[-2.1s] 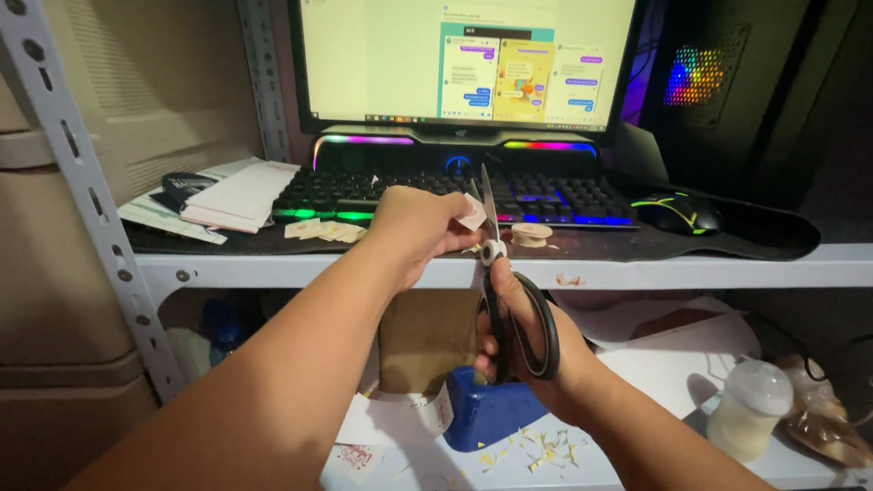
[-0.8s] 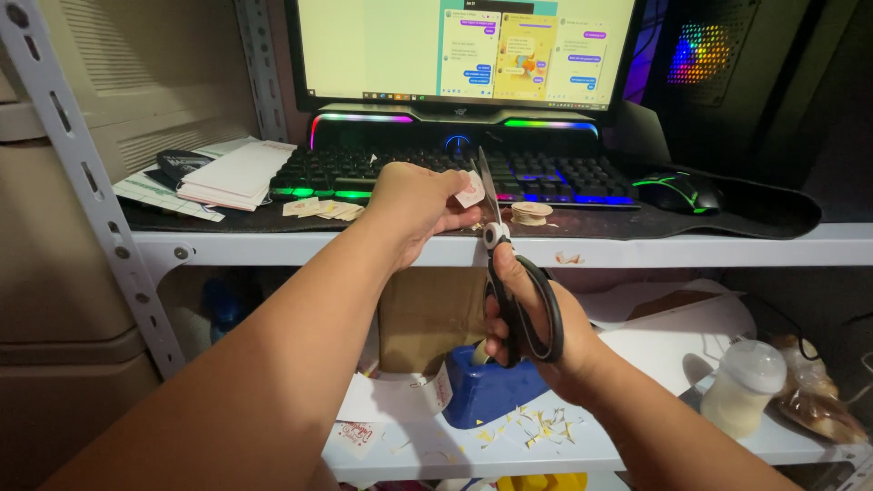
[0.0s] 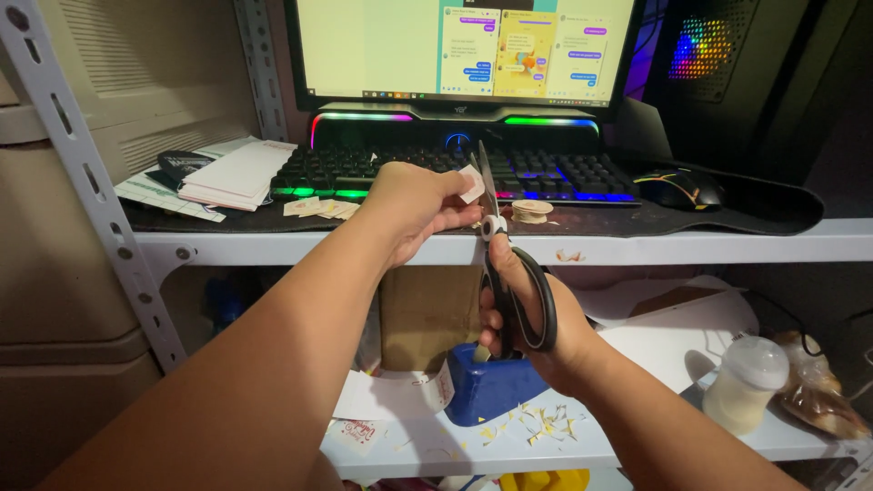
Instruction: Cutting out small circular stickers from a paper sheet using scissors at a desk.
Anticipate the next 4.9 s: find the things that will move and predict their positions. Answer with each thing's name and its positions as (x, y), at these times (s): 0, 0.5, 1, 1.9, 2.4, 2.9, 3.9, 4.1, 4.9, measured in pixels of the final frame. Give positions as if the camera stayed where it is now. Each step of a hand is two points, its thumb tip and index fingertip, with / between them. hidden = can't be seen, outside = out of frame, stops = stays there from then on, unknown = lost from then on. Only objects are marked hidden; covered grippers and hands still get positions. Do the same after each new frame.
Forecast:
black-handled scissors: (498, 247) (498, 248) (500, 249) (504, 260) (505, 262) (507, 262) (507, 263) (514, 268) (516, 255)
left hand: (471, 179)/(467, 184) (469, 176)/(465, 182) (463, 171)/(459, 180) (461, 168)/(458, 183) (454, 164)/(446, 175) (469, 176)/(469, 185) (459, 181)/(465, 188) (459, 184)/(462, 186) (473, 185)/(472, 182)
right hand: (496, 229)/(484, 303) (497, 228)/(484, 303) (501, 229)/(489, 303) (503, 246)/(495, 320) (505, 249)/(499, 323) (504, 252)/(503, 322) (506, 257)/(508, 327) (506, 268)/(511, 320) (507, 251)/(509, 316)

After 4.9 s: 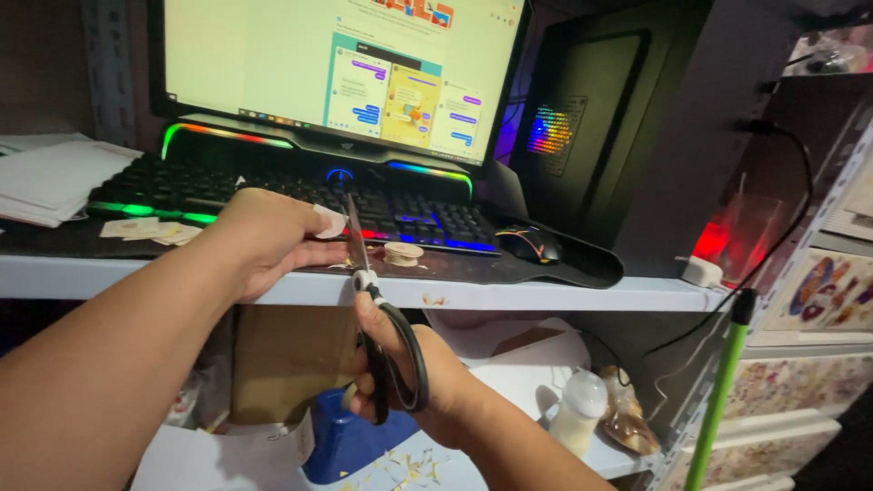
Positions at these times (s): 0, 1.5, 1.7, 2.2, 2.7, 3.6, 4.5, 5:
left hand: (336, 222)/(337, 219) (334, 217)/(326, 204) (335, 214)/(325, 206) (334, 215)/(325, 206) (335, 215)/(325, 204) (328, 211)/(316, 203) (322, 205)/(312, 199) (322, 202)/(311, 199)
right hand: (360, 293)/(359, 360) (350, 292)/(343, 359) (348, 294)/(339, 363) (347, 294)/(340, 366) (348, 292)/(342, 372) (352, 295)/(360, 377) (358, 307)/(368, 376) (359, 311)/(369, 381)

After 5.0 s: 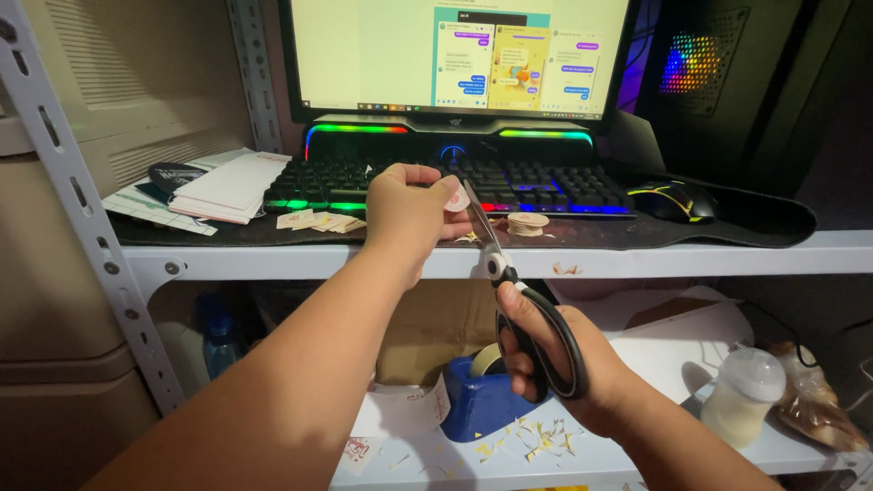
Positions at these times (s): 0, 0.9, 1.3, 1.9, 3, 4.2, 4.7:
left hand: (454, 181)/(442, 180) (454, 196)/(452, 190) (455, 199)/(454, 195) (456, 197)/(452, 193) (453, 200)/(458, 190) (449, 192)/(457, 191) (449, 189)/(459, 190)
right hand: (500, 284)/(515, 351) (500, 292)/(517, 366) (496, 289)/(514, 375) (498, 291)/(519, 375) (500, 296)/(521, 372) (504, 293)/(526, 368) (505, 295)/(532, 372)

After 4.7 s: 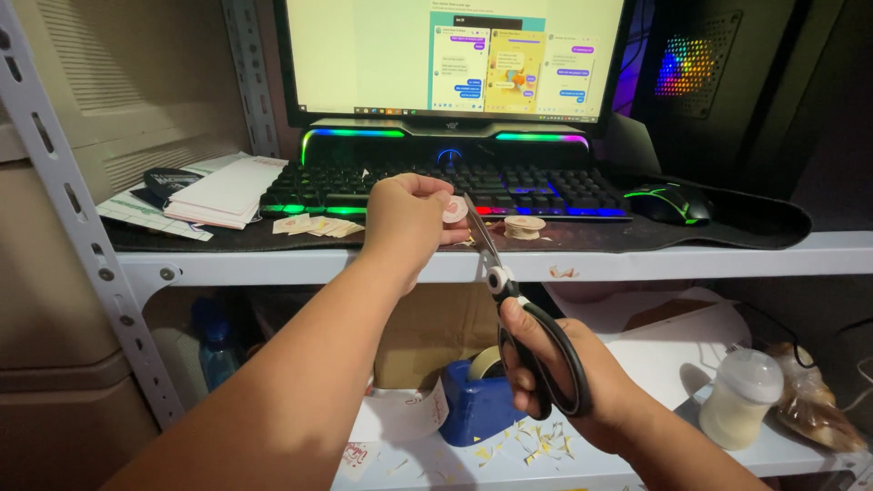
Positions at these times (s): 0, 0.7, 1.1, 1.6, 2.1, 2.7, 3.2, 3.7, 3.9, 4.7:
small white sticker with red print: (454, 209) (454, 211) (452, 211) (520, 202) (524, 223) stops
small white sticker with red print: hidden hidden hidden hidden hidden hidden hidden (308, 227) (300, 223) (423, 212)
left hand: (444, 193)/(455, 194) (446, 194)/(461, 197) (437, 202)/(457, 194) (504, 189)/(519, 195) (345, 189)/(344, 194) (317, 234)/(266, 215) (315, 236)/(272, 234) (311, 237)/(277, 232) (305, 236)/(278, 224) (418, 205)/(429, 198)
right hand: (501, 299)/(528, 375) (503, 301)/(530, 374) (498, 307)/(532, 379) (489, 314)/(535, 362) (493, 314)/(531, 362) (487, 315)/(535, 366) (484, 315)/(531, 361) (483, 317)/(523, 360) stops

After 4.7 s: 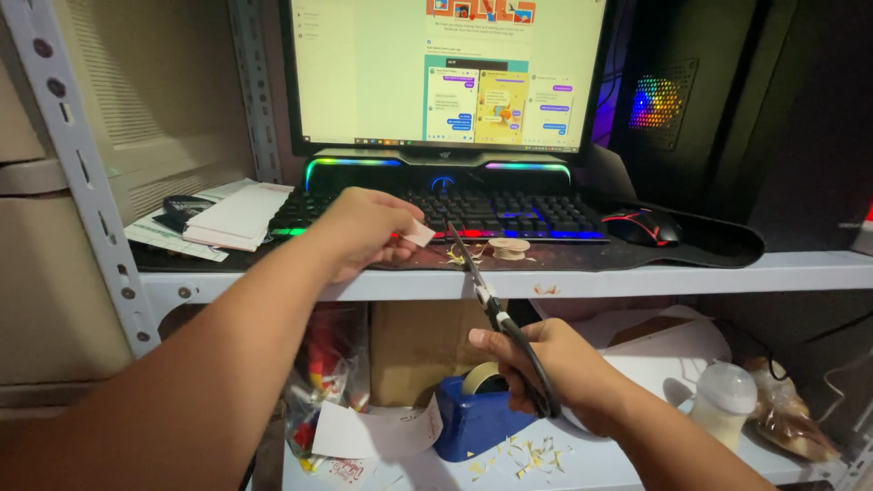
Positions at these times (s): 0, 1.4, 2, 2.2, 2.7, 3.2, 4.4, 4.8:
black-handled scissors: (498, 314) (476, 291) (475, 290) (475, 292) (470, 292) (469, 294) (475, 296) (476, 297)
small white sticker with red print: (419, 233) (436, 253) (438, 246) stops
left hand: (414, 227)/(423, 221) (433, 248)/(433, 241) (433, 245)/(428, 239) (432, 245)/(426, 238) (440, 243)/(432, 236) (441, 247)/(433, 237) (438, 240)/(431, 232) (433, 234)/(429, 229)
right hand: (471, 331)/(509, 370) (468, 297)/(456, 355) (471, 294)/(459, 355) (472, 295)/(459, 347) (463, 294)/(463, 356) (465, 293)/(465, 354) (471, 295)/(479, 355) (471, 298)/(478, 357)

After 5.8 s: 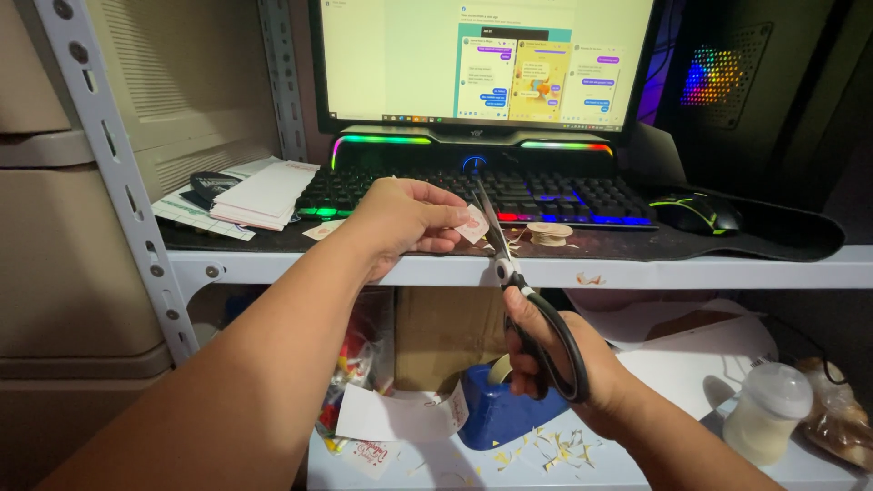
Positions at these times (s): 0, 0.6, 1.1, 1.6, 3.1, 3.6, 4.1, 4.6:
left hand: (470, 216)/(464, 211) (476, 225)/(465, 210) (469, 218)/(463, 208) (468, 214)/(463, 206) (461, 212)/(456, 203) (453, 204)/(450, 197) (467, 214)/(455, 211) (459, 211)/(453, 208)
right hand: (506, 287)/(517, 352) (507, 290)/(519, 352) (509, 293)/(520, 354) (510, 294)/(530, 356) (512, 305)/(528, 365) (513, 307)/(532, 366) stops

